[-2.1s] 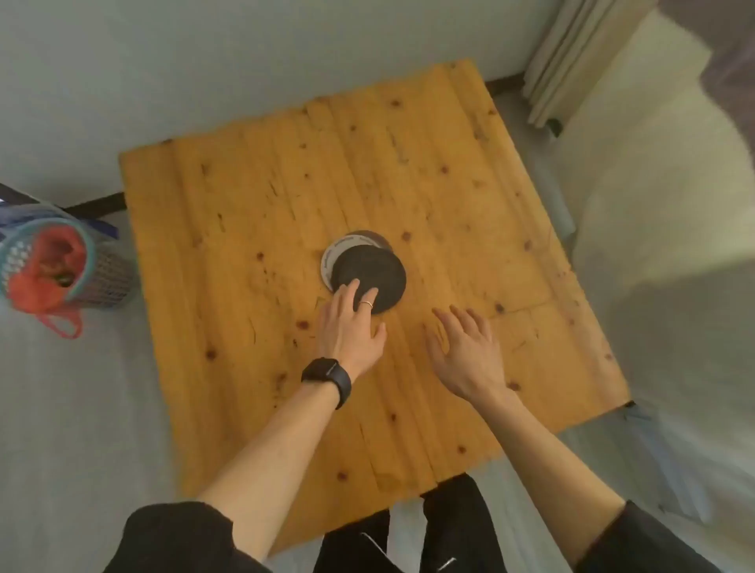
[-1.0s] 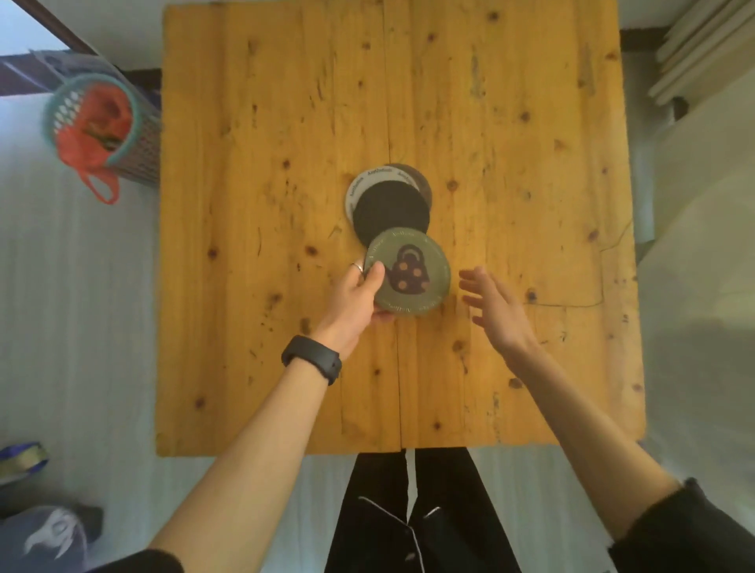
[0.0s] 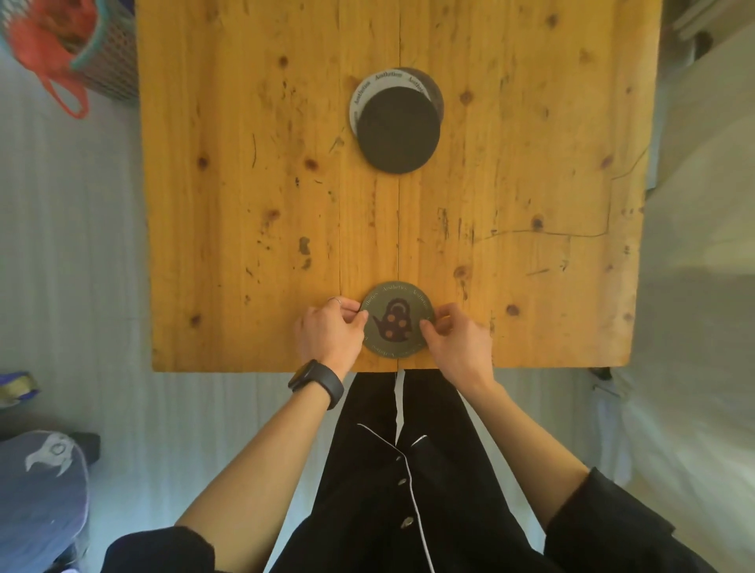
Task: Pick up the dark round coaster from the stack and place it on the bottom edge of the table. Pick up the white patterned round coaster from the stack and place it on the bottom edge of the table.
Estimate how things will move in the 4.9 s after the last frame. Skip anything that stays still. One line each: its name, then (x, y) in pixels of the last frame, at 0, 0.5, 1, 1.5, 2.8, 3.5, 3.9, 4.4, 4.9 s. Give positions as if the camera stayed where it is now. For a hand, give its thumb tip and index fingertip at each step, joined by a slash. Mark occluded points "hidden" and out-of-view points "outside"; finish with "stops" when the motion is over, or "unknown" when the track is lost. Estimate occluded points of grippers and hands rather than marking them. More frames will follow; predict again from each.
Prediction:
cream mug coaster with dark back: (399, 130) (399, 130) (399, 130) (399, 130) (514, 323) (726, 324) outside (733, 149) (609, 101)
left hand: (363, 306)/(358, 309) (365, 309)/(356, 309) (364, 303)/(359, 303) (376, 244)/(376, 232) (491, 318)/(496, 314) (728, 296)/(717, 275) outside (726, 171)/(696, 157) (603, 125)/(593, 133)
right hand: (425, 317)/(433, 315) (426, 319)/(436, 317) (429, 309)/(439, 306) (418, 266)/(421, 273) (536, 367)/(538, 349) outside outside outside (632, 52)/(608, 50)

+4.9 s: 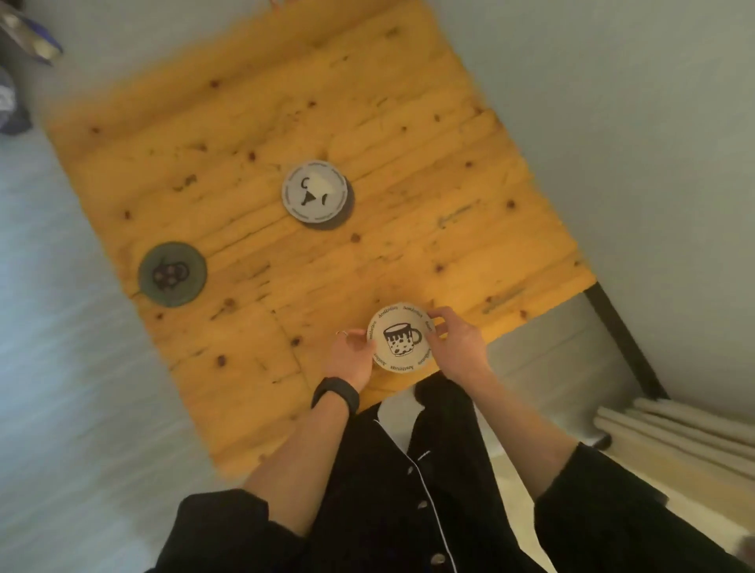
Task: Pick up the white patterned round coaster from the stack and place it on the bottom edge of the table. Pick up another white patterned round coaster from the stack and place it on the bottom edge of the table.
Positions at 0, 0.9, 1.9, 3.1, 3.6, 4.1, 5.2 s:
white coaster with teapot print: (315, 191) (315, 191) (316, 193) (500, 290) (665, 269) (650, 208) (465, 119)
left hand: (375, 340)/(369, 338) (378, 338)/(373, 343) (306, 246)/(288, 228) (481, 300)/(461, 281) (657, 273)/(637, 247) (642, 220)/(616, 220) (475, 141)/(475, 153)
right hand: (429, 328)/(429, 313) (428, 321)/(434, 312) (325, 199)/(341, 177) (520, 312)/(530, 299) (718, 258)/(699, 248) (689, 187)/(684, 176) (457, 91)/(451, 88)

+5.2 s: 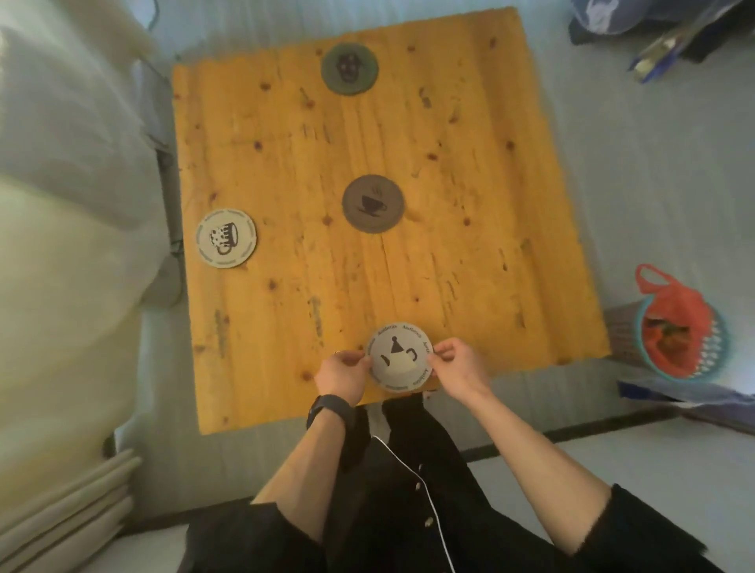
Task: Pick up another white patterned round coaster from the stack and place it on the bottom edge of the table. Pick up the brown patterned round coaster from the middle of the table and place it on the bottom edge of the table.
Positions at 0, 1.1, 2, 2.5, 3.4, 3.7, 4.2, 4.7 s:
brown coaster with cup print: (373, 203) (373, 203) (372, 203) (459, 295) outside (692, 186) (572, 134) (519, 179)
left hand: (368, 353)/(362, 355) (376, 339)/(366, 331) (347, 247)/(324, 221) (434, 257)/(422, 269) (739, 269)/(716, 263) (667, 196)/(648, 204) (564, 156)/(563, 167) (523, 202)/(527, 206)
right hand: (427, 354)/(432, 350) (431, 346)/(428, 339) (378, 210)/(399, 200) (472, 309)/(477, 302) outside (729, 175)/(721, 173) (590, 107)/(581, 106) (513, 147)/(509, 151)

